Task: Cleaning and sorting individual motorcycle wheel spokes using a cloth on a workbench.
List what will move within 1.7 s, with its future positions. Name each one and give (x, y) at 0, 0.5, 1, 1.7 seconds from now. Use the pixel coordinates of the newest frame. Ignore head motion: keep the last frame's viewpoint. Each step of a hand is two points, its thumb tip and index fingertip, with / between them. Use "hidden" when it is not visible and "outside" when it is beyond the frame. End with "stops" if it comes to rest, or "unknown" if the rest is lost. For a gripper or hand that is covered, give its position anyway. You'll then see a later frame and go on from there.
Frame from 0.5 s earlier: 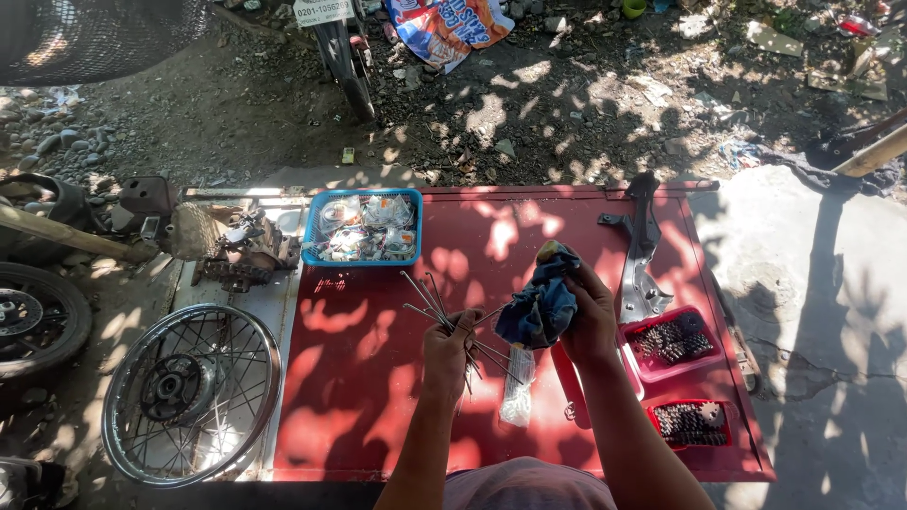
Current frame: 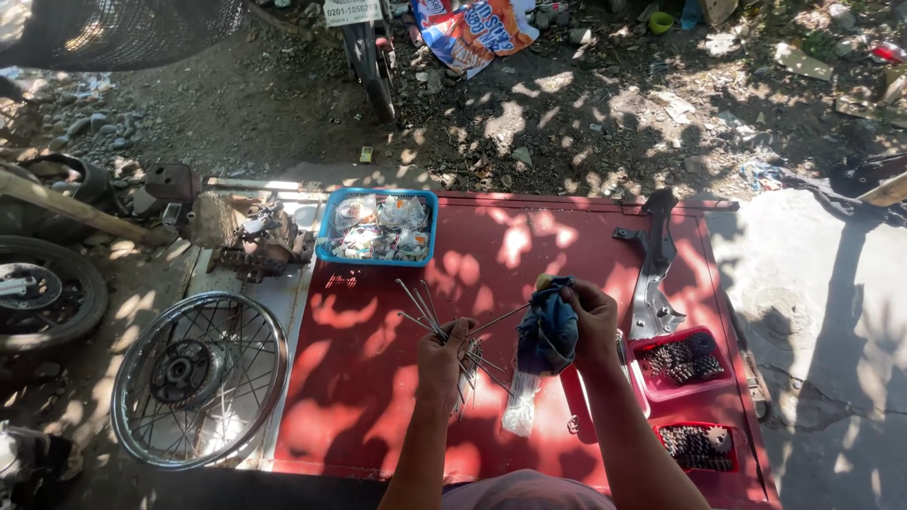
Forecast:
blue cleaning cloth: (547, 329) (527, 307) (530, 331) (505, 341)
bunch of metal spokes: (441, 333) (441, 331) (423, 322) (429, 323)
left hand: (462, 320)/(474, 325) (467, 323)/(476, 333) (448, 318)/(456, 323) (455, 320)/(464, 329)
right hand: (564, 290)/(557, 280) (557, 295)/(540, 262) (539, 289)/(534, 280) (516, 307)/(513, 296)

